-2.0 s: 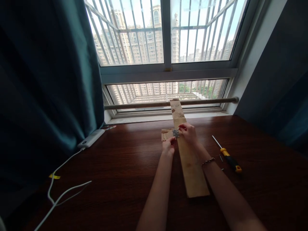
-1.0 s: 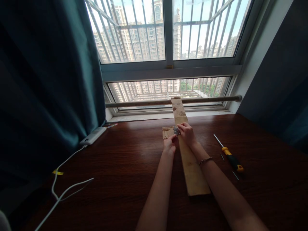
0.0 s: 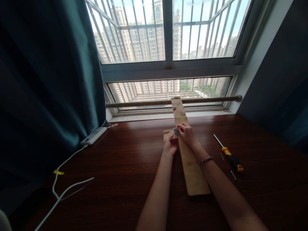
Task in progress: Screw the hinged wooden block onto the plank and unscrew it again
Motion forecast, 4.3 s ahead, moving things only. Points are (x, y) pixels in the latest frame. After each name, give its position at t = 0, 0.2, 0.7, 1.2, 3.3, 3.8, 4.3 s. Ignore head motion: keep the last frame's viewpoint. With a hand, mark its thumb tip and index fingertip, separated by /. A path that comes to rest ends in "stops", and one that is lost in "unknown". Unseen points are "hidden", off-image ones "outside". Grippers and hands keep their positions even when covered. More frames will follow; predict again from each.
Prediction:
yellow and black screwdriver: (230, 156) (230, 156) (230, 156) (227, 151) hidden hidden (186, 137)
left hand: (174, 134)/(174, 133) (173, 134)/(174, 134) (169, 155)/(169, 151) (171, 159)/(171, 155) unknown
right hand: (179, 128)/(176, 126) (184, 123)/(183, 119) (238, 177)/(240, 179) (218, 159)/(219, 161) unknown

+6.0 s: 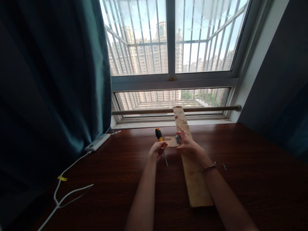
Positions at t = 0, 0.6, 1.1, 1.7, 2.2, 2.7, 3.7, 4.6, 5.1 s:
yellow and black screwdriver: (161, 142) (160, 141) (158, 139) (160, 127) (159, 126) (160, 126) (163, 126) (166, 124) (166, 124)
right hand: (177, 149)/(179, 125) (178, 147)/(177, 129) (176, 146)/(178, 131) (177, 146)/(178, 132) stops

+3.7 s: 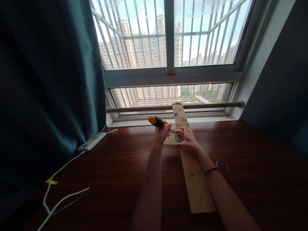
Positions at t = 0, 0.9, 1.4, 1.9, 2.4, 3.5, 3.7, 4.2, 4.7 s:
yellow and black screwdriver: (161, 124) (164, 122) (164, 123) (168, 123) (167, 121) (165, 119) (167, 119) stops
left hand: (172, 123)/(168, 126) (173, 123)/(170, 125) (174, 125)/(171, 126) (178, 127)/(174, 125) (176, 127)/(172, 122) (173, 121)/(170, 118) (174, 122)/(171, 119) stops

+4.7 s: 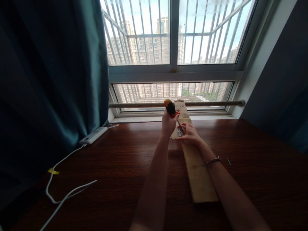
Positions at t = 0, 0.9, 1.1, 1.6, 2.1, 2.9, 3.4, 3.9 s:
yellow and black screwdriver: (172, 110) (178, 112) (177, 111) (176, 110) (174, 112) (172, 109) stops

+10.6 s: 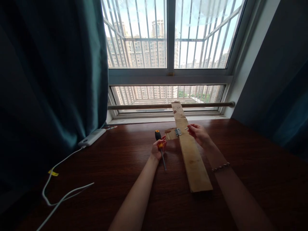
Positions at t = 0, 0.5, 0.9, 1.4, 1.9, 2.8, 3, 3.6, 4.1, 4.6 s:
small metal screw: (187, 128) (179, 131) (178, 131) hidden hidden hidden hidden hidden hidden hidden
small metal screw: (221, 156) (221, 156) (221, 156) (221, 156) (221, 156) (180, 132) (180, 132) (180, 132) hidden hidden
right hand: (188, 126)/(189, 127) (178, 130)/(179, 132) (177, 131)/(177, 133) (188, 129)/(189, 129) (217, 155)/(219, 152) (181, 132)/(182, 131) (180, 132)/(181, 132) (180, 133)/(182, 133) (177, 139)/(178, 123) (177, 138)/(177, 123)

